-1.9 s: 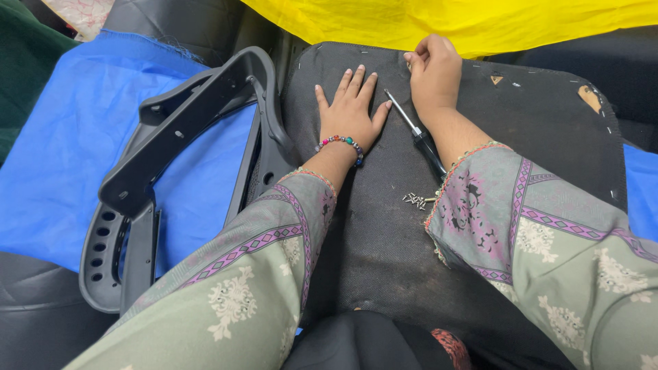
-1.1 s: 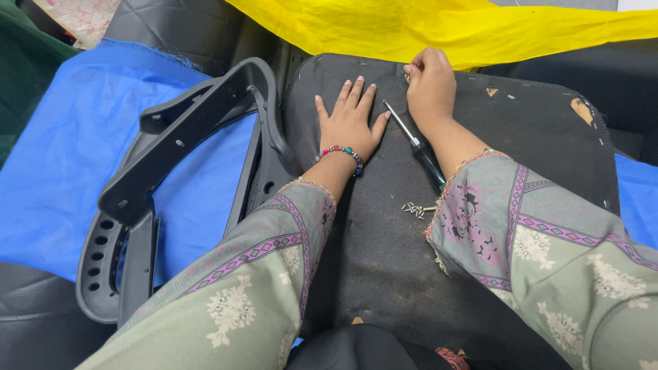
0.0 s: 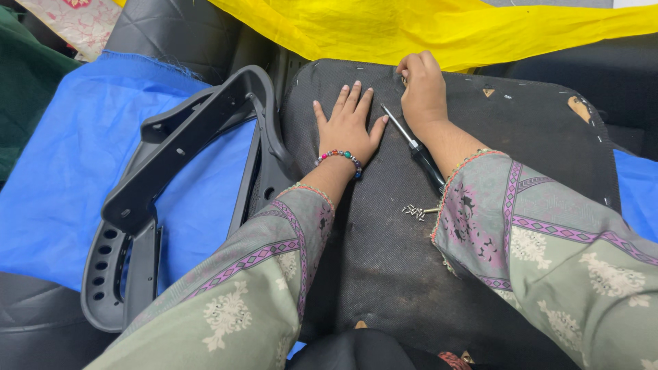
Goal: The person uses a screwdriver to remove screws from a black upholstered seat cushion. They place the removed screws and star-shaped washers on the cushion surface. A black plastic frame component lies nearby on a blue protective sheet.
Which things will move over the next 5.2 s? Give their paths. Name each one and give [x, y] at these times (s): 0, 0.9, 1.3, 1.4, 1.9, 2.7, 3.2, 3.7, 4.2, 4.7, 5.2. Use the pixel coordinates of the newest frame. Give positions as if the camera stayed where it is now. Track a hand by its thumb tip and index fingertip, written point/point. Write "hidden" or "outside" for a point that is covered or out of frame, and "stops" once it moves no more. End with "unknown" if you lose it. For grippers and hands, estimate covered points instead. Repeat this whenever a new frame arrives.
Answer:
long silver bolt: [403, 78] [408, 68] [397, 72] [397, 74] [365, 82] [360, 166] [387, 187] [413, 208] [400, 217] [390, 225] [474, 249]
long silver bolt: [431, 211] [431, 211] [431, 211] [431, 211] [431, 211] [431, 211] [431, 211] [431, 211] [431, 211] [438, 203] [487, 238]
left hand: [385, 120]/[369, 89] [408, 74]/[406, 66] [409, 76]/[399, 72] [412, 78]/[401, 74] [382, 75]/[377, 76] [376, 157]/[378, 160] [461, 207]/[447, 190] [416, 209]/[420, 198] [368, 193]/[370, 189] [380, 207]/[393, 203] [422, 188]/[448, 193]
right hand: [407, 70]/[403, 70] [416, 69]/[420, 56] [414, 76]/[410, 70] [414, 77]/[410, 70] [405, 75]/[411, 71] [422, 177]/[432, 161] [467, 213]/[443, 204] [484, 227]/[474, 221] [467, 226]/[460, 214] [437, 205]/[441, 199] [492, 232]/[479, 224]

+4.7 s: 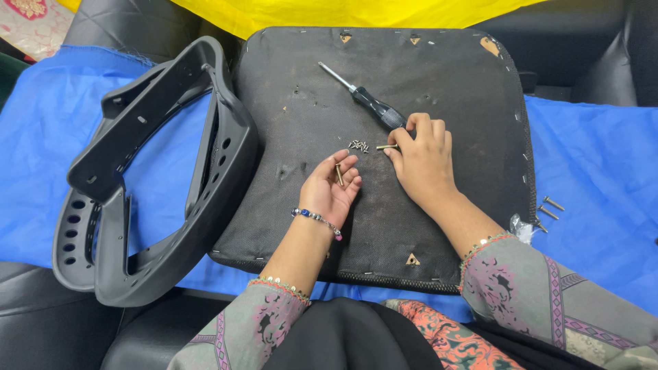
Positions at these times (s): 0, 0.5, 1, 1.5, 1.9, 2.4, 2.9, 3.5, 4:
long silver bolt: [340, 175] [424, 191] [540, 213] [614, 231] [590, 217] [562, 201] [556, 206] [547, 214] [547, 214]
long silver bolt: [388, 147] [435, 178] [535, 208] [618, 233] [594, 219] [566, 202] [561, 207] [554, 216] [554, 216]
left hand: [330, 158]/[344, 153] [369, 131]/[397, 135] [540, 229]/[552, 203] [518, 233]/[544, 214] [490, 233]/[537, 203] [412, 199]/[423, 167] [329, 192]/[315, 161] [314, 184]/[290, 155] [318, 186]/[292, 154]
right hand: [388, 151]/[392, 143] [441, 173]/[429, 165] [526, 185]/[514, 177] [586, 232]/[581, 218] [566, 210]/[566, 199] [550, 205]/[555, 194] [543, 172]/[543, 163] [443, 181]/[453, 149] [529, 209]/[513, 170]

